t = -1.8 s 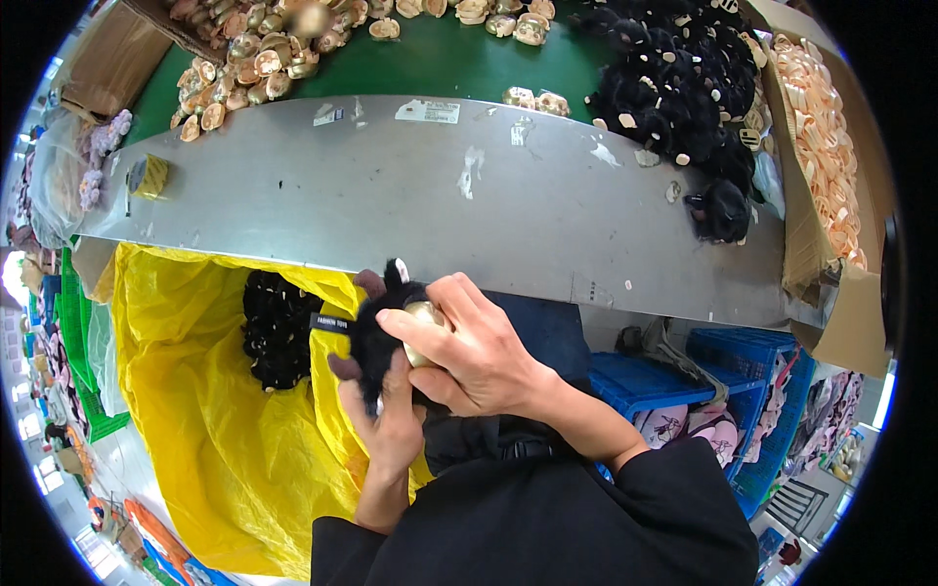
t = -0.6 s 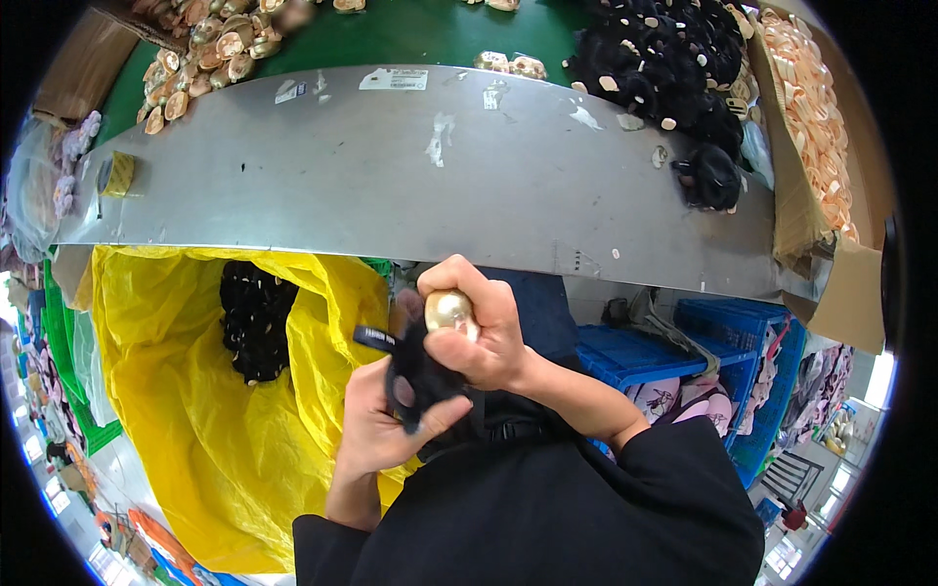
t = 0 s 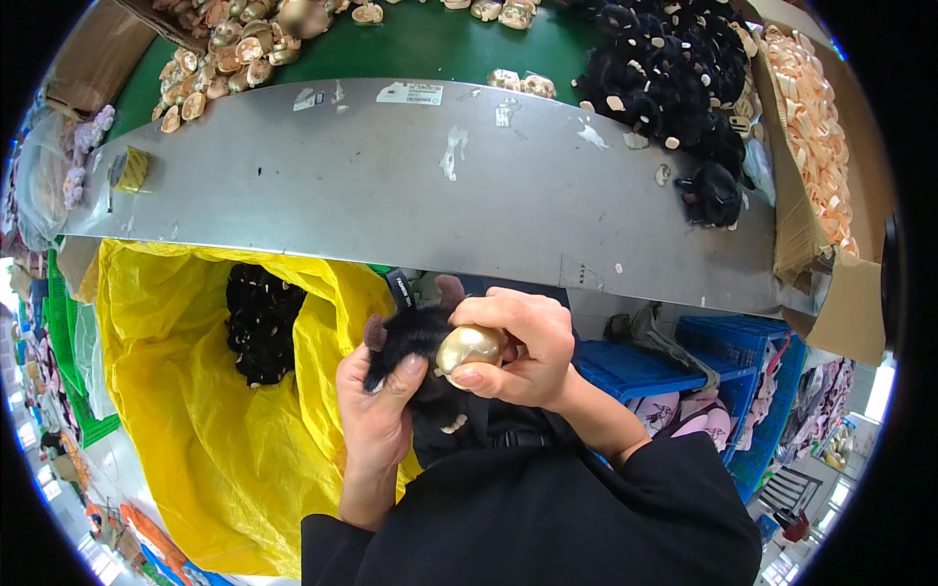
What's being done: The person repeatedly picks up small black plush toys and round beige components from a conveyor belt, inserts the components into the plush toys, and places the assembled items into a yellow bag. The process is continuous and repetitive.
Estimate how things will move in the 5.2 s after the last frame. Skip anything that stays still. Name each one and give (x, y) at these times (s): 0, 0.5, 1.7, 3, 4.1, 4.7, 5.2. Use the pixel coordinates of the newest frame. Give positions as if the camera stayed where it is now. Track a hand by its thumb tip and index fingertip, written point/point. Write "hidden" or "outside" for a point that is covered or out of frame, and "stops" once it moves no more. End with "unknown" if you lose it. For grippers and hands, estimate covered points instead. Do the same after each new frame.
black plush toy: (418, 359) (439, 383) (418, 343) (434, 288) (406, 318) (487, 219) (458, 301)
gold doll face shell: (471, 352) (476, 336) (466, 343) (470, 283) (428, 324) hidden hidden
left hand: (421, 359)/(418, 325) (443, 401)/(452, 375) (427, 353)/(427, 329) (453, 300)/(441, 283) (422, 346)/(409, 298) (487, 226)/(474, 212) (458, 314)/(426, 292)
right hand: (439, 374)/(456, 317) (466, 348)/(458, 315) (441, 377)/(453, 311) (464, 290)/(443, 253) (401, 362)/(408, 312) (486, 227)/(497, 218) (445, 332)/(483, 293)

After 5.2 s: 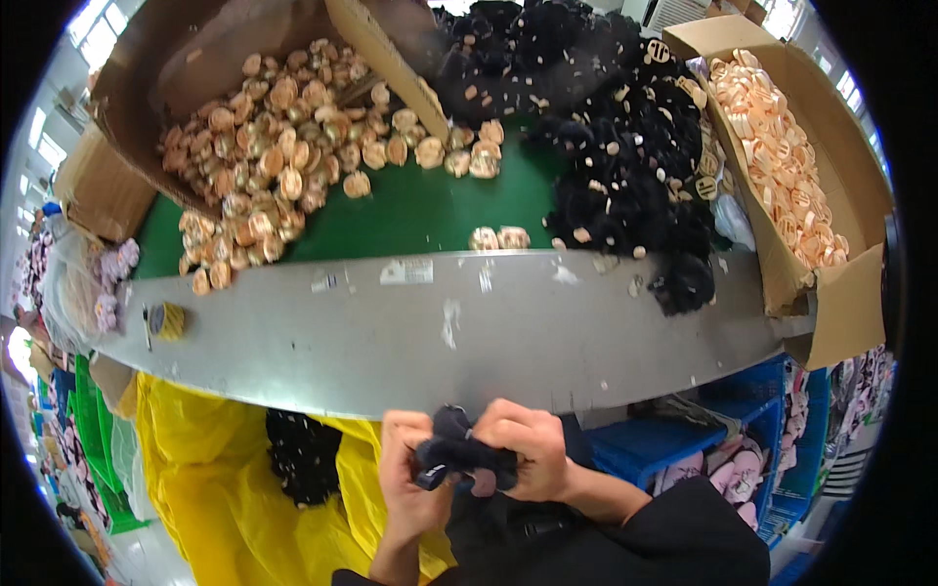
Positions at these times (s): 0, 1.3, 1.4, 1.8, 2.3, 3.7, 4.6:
black plush toy: (463, 454) (450, 466) (449, 472) (450, 482) (454, 490) (440, 450) (447, 474)
round beige plastic disc: hidden hidden hidden hidden hidden (703, 189) (493, 455)
left hand: (467, 459)/(440, 449) (472, 494)/(423, 436) (477, 493)/(423, 442) (459, 493)/(424, 455) (463, 499)/(443, 474) (433, 471)/(406, 434) (469, 484)/(447, 462)
right hand: (455, 479)/(480, 448) (475, 483)/(466, 486) (476, 487)/(471, 479) (469, 490)/(445, 451) (477, 491)/(459, 455) (701, 206)/(703, 196) (479, 474)/(459, 439)

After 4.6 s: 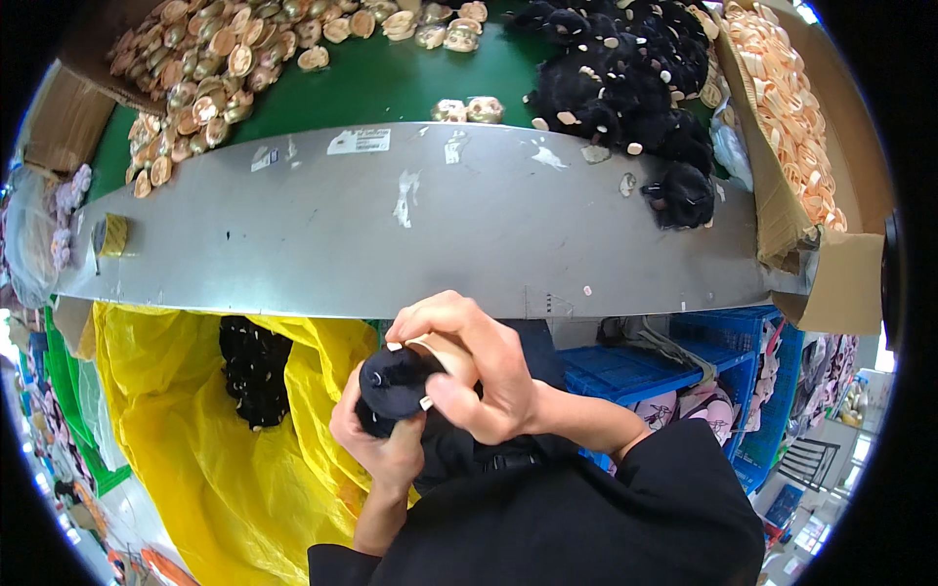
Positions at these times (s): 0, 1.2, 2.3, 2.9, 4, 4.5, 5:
black plush toy: (393, 385) (399, 402) (374, 347) (376, 339) (316, 434) hidden hidden
round beige plastic disc: (447, 359) (415, 401) (395, 360) (402, 361) hidden hidden hidden
left hand: (421, 400)/(394, 370) (447, 400)/(414, 383) (379, 348)/(379, 334) (388, 370)/(386, 356) (290, 430)/(286, 446) (305, 380)/(310, 375) (389, 333)/(393, 335)
right hand: (430, 385)/(404, 337) (414, 319)/(412, 360) (363, 388)/(409, 339) (370, 339)/(421, 348) (407, 384)/(385, 381) (326, 79)/(323, 59) (260, 91)/(251, 75)

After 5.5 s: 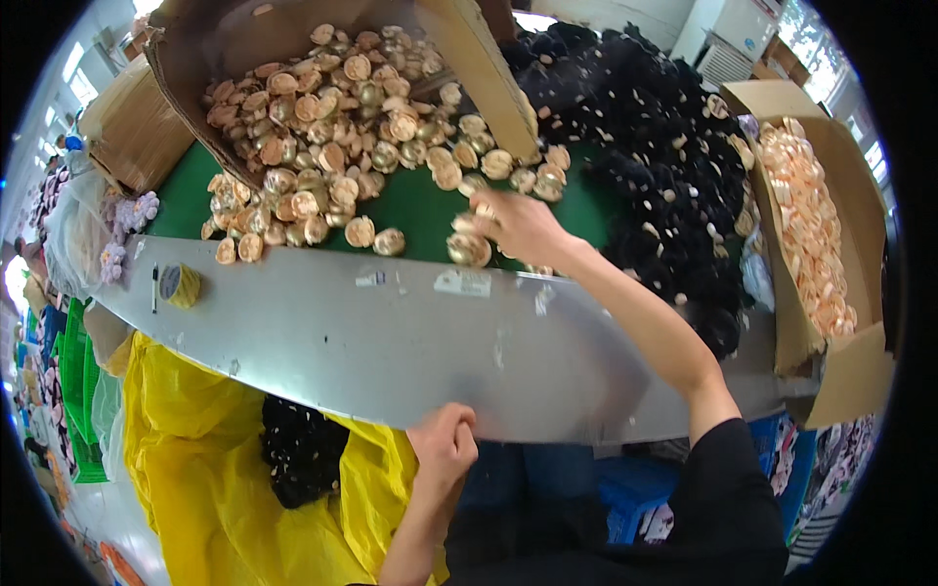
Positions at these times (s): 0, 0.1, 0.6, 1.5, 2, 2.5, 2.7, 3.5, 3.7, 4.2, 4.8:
black plush toy: hidden hidden (665, 275) (527, 454) (524, 469) (492, 508) (494, 514) (494, 519) (499, 518) stops
gold doll face shell: (484, 209) (515, 218) hidden hidden hidden hidden hidden hidden hidden hidden hidden
left hand: (454, 419)/(466, 423) (452, 421)/(466, 427) (434, 466)/(442, 463) (523, 475)/(512, 452) (498, 470)/(506, 444) (453, 509)/(456, 475) (444, 515)/(462, 479) (456, 516)/(471, 476) (461, 515)/(481, 476) (460, 510)/(470, 470) (474, 516)/(481, 484)
right hand: (477, 221)/(480, 206) (501, 224)/(508, 210) (679, 258)/(676, 260) (561, 443)/(557, 445) (527, 458)/(529, 446) (517, 488)/(503, 488) (521, 495)/(503, 493) (516, 486)/(517, 488) (520, 477)/(525, 483) (520, 471)/(528, 479) (520, 468)/(527, 478)

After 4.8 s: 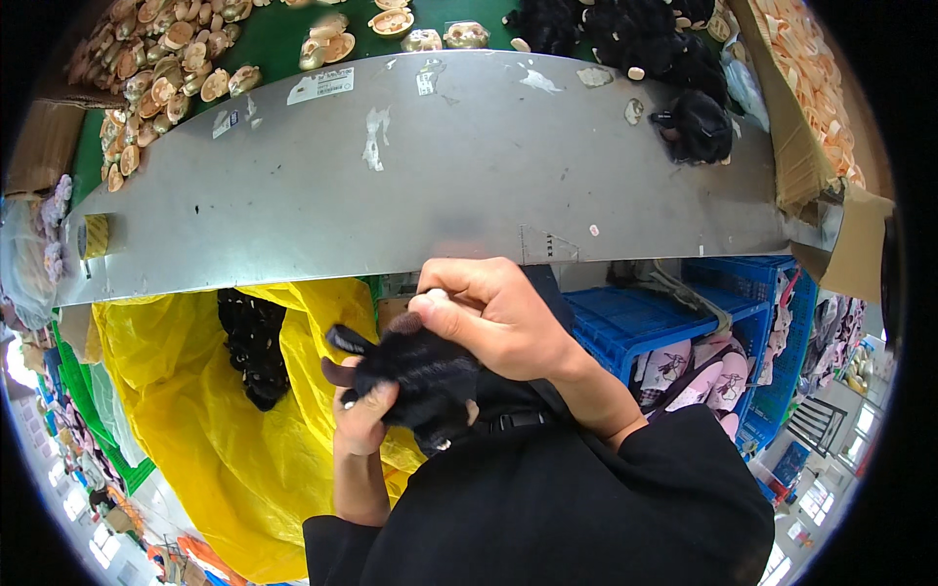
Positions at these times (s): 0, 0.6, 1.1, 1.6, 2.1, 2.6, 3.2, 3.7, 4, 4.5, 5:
black plush toy: (416, 384) (368, 352) (366, 366) (365, 361) (354, 355) (365, 371) (364, 362) (358, 341) (372, 367) (387, 377) (419, 373)
gold doll face shell: hidden (488, 331) (462, 361) (467, 356) (431, 333) (443, 328) (419, 330) (396, 343) (416, 354) (441, 323) (441, 298)
left hand: (380, 386)/(393, 337) (365, 349)/(349, 304) (375, 362)/(349, 311) (388, 359)/(336, 301) (376, 349)/(347, 302) (370, 367)/(346, 316) (389, 365)/(351, 317) (370, 354)/(351, 309) (353, 371)/(365, 319) (364, 392)/(380, 303) (377, 392)/(393, 317)
right hand: (417, 309)/(435, 323) (478, 307)/(461, 315) (451, 360)/(428, 319) (468, 325)/(450, 301) (409, 354)/(392, 291) (411, 347)/(399, 318) (392, 330)/(390, 297) (375, 378)/(355, 311) (383, 386)/(382, 315) (399, 369)/(405, 311) (394, 326)/(408, 295)

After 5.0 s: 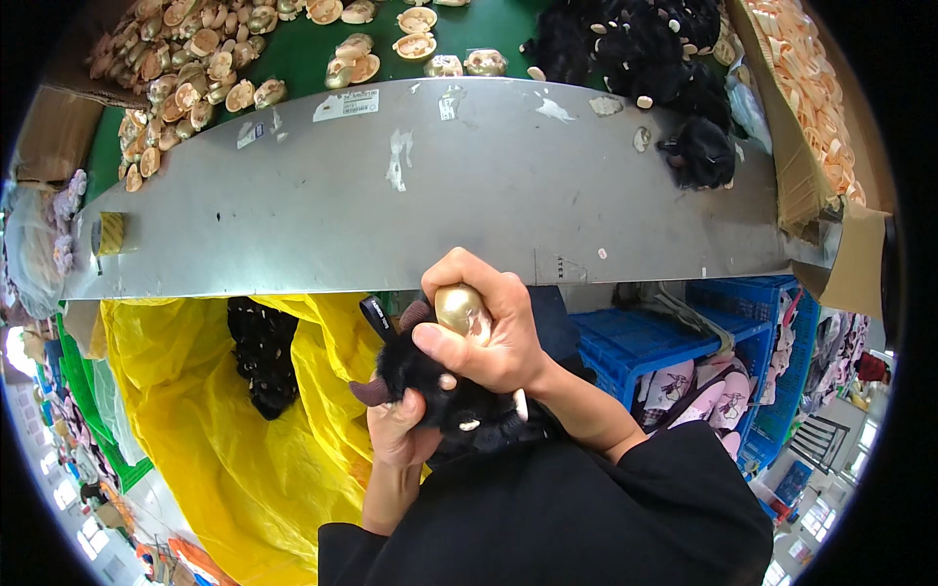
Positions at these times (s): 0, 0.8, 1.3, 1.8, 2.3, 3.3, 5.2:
black plush toy: (437, 384) (384, 346) (365, 347) (358, 344) (393, 365) (425, 407) (476, 398)
gold doll face shell: (462, 314) (440, 341) (389, 318) (381, 339) (426, 378) (447, 438) hidden
left hand: (396, 401)/(411, 331) (404, 347)/(384, 324) (376, 347)/(363, 342) (381, 350)/(357, 345) (408, 384)/(386, 362) (433, 436)/(403, 365) (459, 405)/(450, 378)
right hand: (416, 338)/(430, 309) (411, 366)/(426, 302) (363, 336)/(385, 293) (375, 338)/(371, 296) (439, 391)/(400, 348) (450, 464)/(437, 415) (483, 445)/(502, 388)

